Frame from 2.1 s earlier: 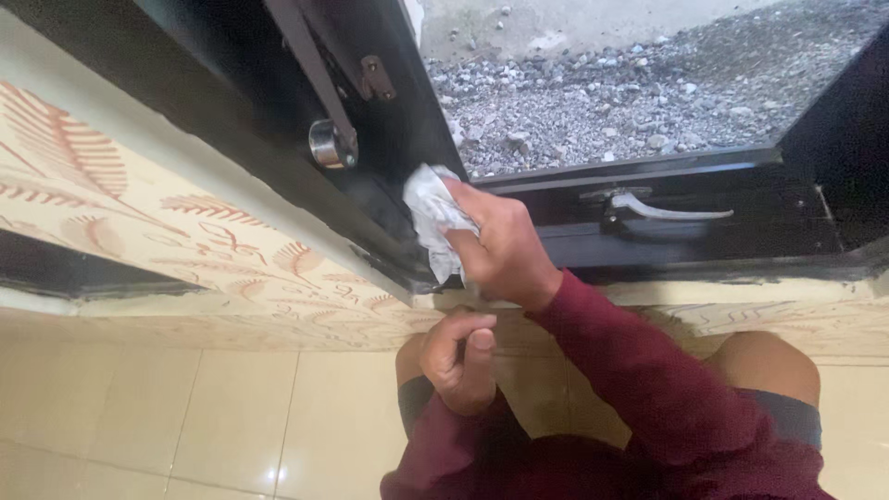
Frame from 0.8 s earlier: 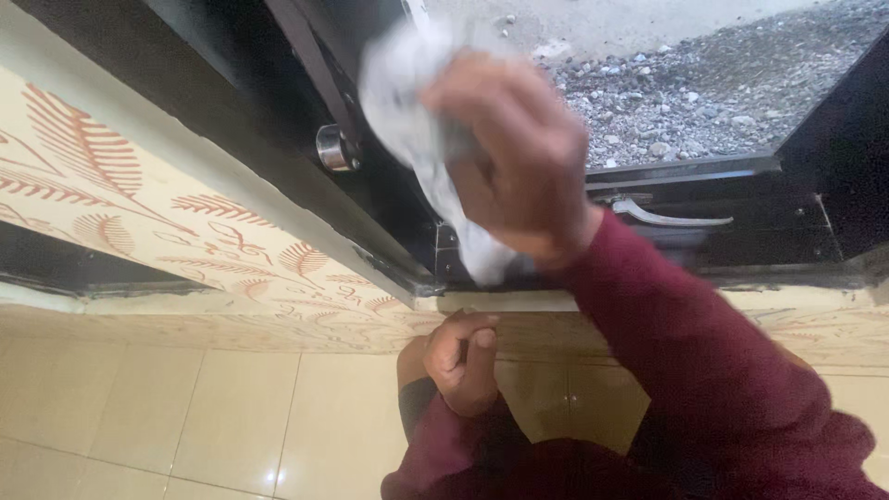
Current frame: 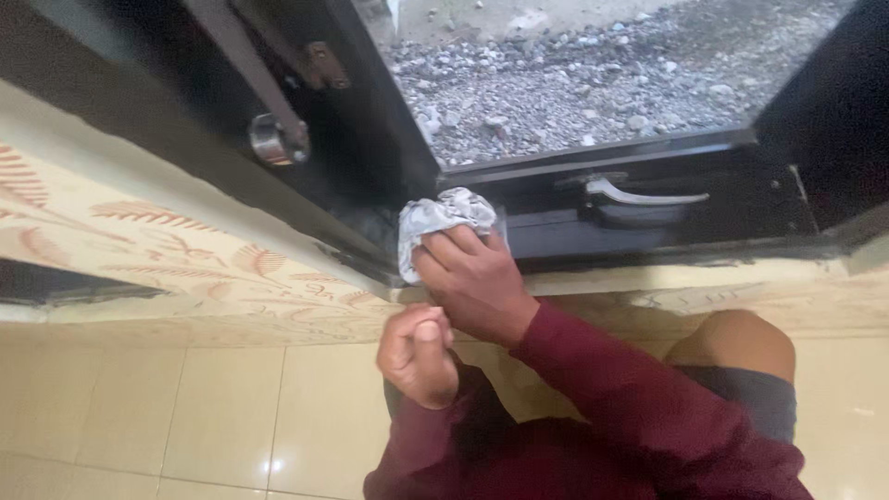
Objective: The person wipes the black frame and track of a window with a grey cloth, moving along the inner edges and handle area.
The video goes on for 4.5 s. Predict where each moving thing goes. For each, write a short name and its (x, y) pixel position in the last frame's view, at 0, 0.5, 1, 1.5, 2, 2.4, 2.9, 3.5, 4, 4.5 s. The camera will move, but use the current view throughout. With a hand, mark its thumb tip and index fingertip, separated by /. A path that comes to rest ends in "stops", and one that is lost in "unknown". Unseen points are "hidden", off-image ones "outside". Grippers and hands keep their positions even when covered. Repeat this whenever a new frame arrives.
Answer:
grey cloth: (447, 226) (479, 241) (766, 206) (766, 198) (742, 240) outside (750, 147) (722, 171) (768, 214) (729, 181)
left hand: (430, 321)/(437, 313) (431, 322)/(434, 310) (471, 302)/(471, 293) (580, 222)/(583, 212) (600, 201)/(602, 185) (600, 206)/(601, 185) (606, 208)/(610, 185) stops
right hand: (424, 281)/(423, 260) (457, 301)/(449, 275) (728, 257)/(729, 233) (717, 250)/(715, 231) (770, 250)/(784, 240) (875, 181)/outside (757, 175)/(766, 147) (727, 191)/(746, 145) (798, 224)/(840, 198) (753, 198)/(759, 177)

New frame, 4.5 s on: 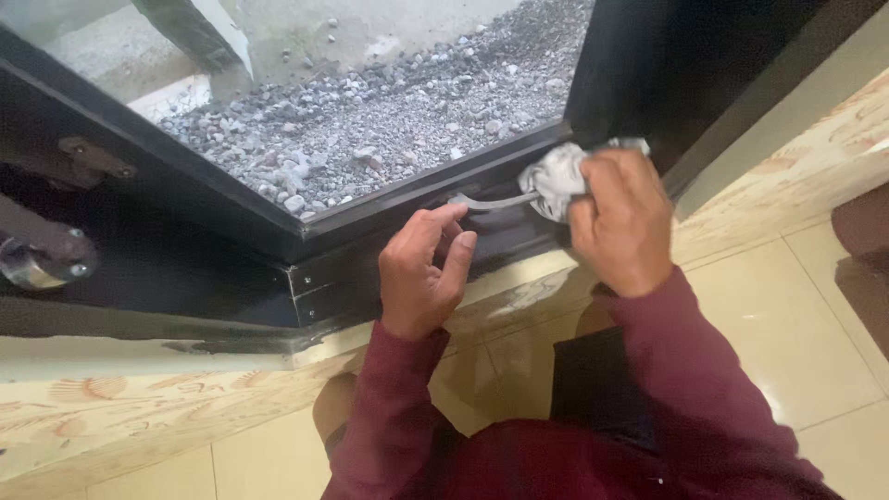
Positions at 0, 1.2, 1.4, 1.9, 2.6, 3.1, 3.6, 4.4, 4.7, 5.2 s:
grey cloth: (567, 178) (393, 166) (450, 161) (526, 137) (473, 166) (446, 170) (575, 63) (590, 109) (580, 140) (598, 132)
left hand: (468, 231)/(463, 206) (430, 224)/(414, 185) (484, 210)/(482, 170) (542, 191)/(540, 157) (498, 201)/(488, 175) (456, 216)/(465, 191) (580, 125)/(594, 97) (599, 173)/(618, 144) (602, 196)/(606, 173) (619, 186)/(629, 150)
right hand: (590, 188)/(587, 170) (516, 231)/(518, 213) (518, 229)/(522, 207) (519, 226)/(532, 209) (524, 231)/(532, 226) (518, 231)/(526, 228) (514, 234)/(526, 203) (493, 247)/(526, 176) (505, 224)/(520, 180) (495, 249)/(507, 195)

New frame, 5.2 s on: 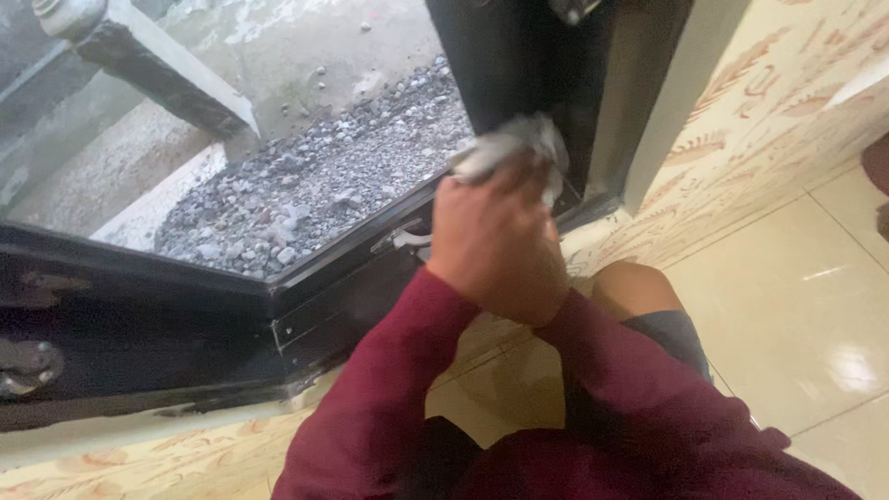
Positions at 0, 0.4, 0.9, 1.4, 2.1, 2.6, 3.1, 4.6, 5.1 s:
grey cloth: (514, 150) (509, 131) (537, 133) (558, 167) (620, 104) (605, 160) (560, 234) (529, 208) (343, 324)
left hand: (546, 196)/(547, 161) (524, 159)/(536, 110) (575, 196)/(575, 114) (609, 192)/(612, 120) (661, 160)/(666, 94) (625, 219)/(643, 212) (591, 291)/(598, 276) (388, 396)/(377, 389) (343, 430)/(333, 424)
right hand: (464, 268)/(464, 217) (461, 270)/(468, 221) (456, 264)/(458, 232) (460, 261)/(460, 230) (460, 267)/(454, 235) (488, 362)/(473, 335) (526, 337)/(519, 310) (543, 252)/(526, 241) (336, 406)/(326, 384)

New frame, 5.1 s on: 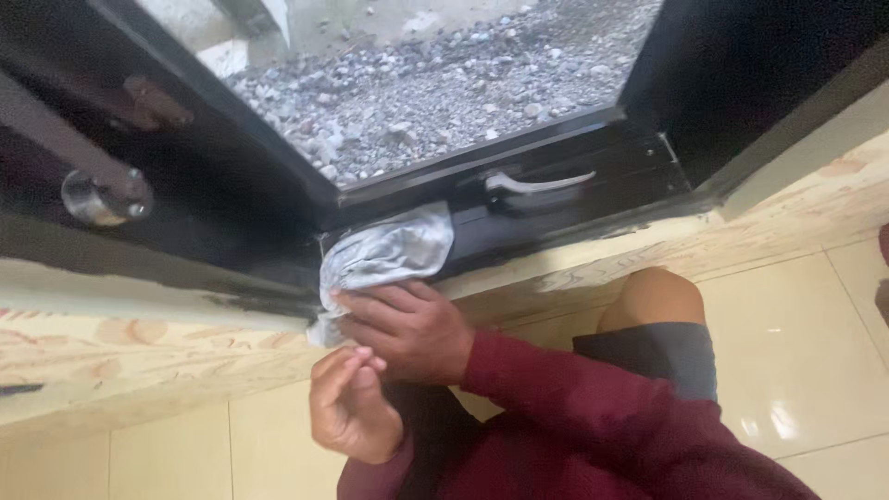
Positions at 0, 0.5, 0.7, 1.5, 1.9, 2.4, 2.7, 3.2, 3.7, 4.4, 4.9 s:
grey cloth: (386, 257) (624, 186) (531, 216) (367, 218) (444, 231) (428, 242) (641, 192) (455, 284) (468, 316) (495, 226) (460, 230)
left hand: (364, 366)/(358, 357) (384, 351)/(380, 342) (404, 346)/(399, 338) (491, 375)/(499, 365) (478, 384)/(475, 378) (444, 380)/(435, 364) (442, 308)/(437, 300) (438, 319)/(425, 287) (464, 320)/(441, 279) (508, 245)/(526, 198) (459, 250)/(478, 202)
right hand: (362, 340)/(356, 315) (653, 234)/(637, 211) (554, 251)/(544, 237) (353, 254)/(338, 247) (451, 274)/(448, 267) (427, 296)/(422, 279) (665, 236)/(649, 220) (472, 348)/(464, 334) (514, 345)/(506, 311) (535, 318)/(538, 291) (546, 280)/(546, 268)

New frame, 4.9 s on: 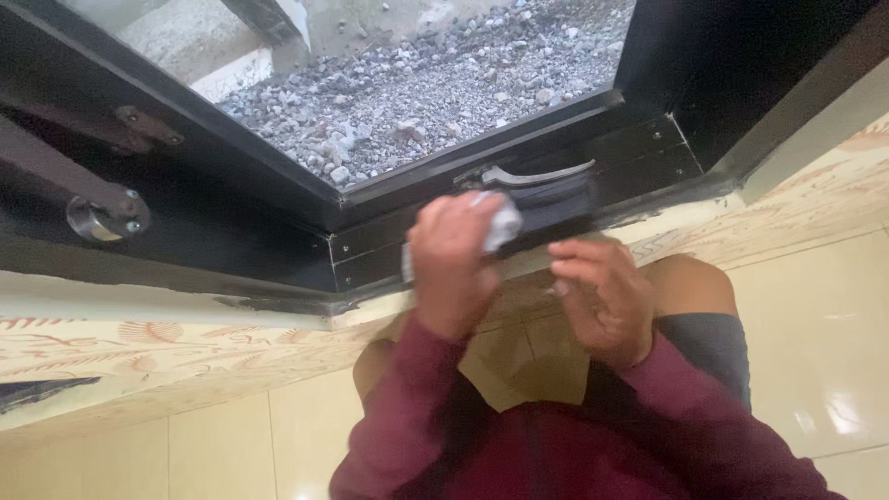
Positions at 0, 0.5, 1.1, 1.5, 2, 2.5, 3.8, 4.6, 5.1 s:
grey cloth: (472, 229) (400, 236) (397, 241) (526, 194) (560, 190) (549, 181) (542, 184) (411, 234) (332, 245)
left hand: (471, 249)/(489, 201) (400, 250)/(409, 216) (401, 246)/(406, 207) (566, 188)/(577, 167) (614, 211)/(622, 178) (629, 179)/(620, 177) (605, 202)/(614, 179) (429, 212)/(416, 187) (357, 240)/(313, 232)

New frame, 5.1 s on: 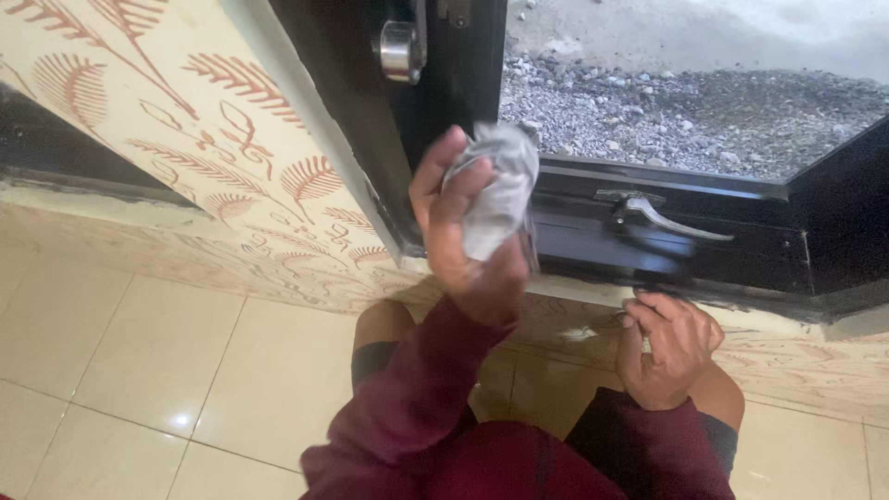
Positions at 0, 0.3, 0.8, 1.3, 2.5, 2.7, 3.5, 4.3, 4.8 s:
grey cloth: (495, 187) (502, 149) (564, 223) (534, 199) (461, 209) (473, 112) (467, 76) (488, 202) (535, 229)
left hand: (514, 194)/(492, 167) (546, 161)/(502, 113) (566, 250)/(558, 213) (530, 308)/(491, 259) (470, 311)/(428, 264) (477, 309)/(437, 261) (478, 308)/(448, 258) (462, 322)/(436, 278) (465, 329)/(436, 286)
right hand: (627, 315)/(628, 308) (625, 316)/(628, 311) (628, 318)/(644, 302) (550, 198)/(563, 180) (470, 196)/(466, 187) (493, 124)/(494, 98) (482, 80)/(474, 56) (459, 253)/(467, 207) (507, 251)/(517, 235)

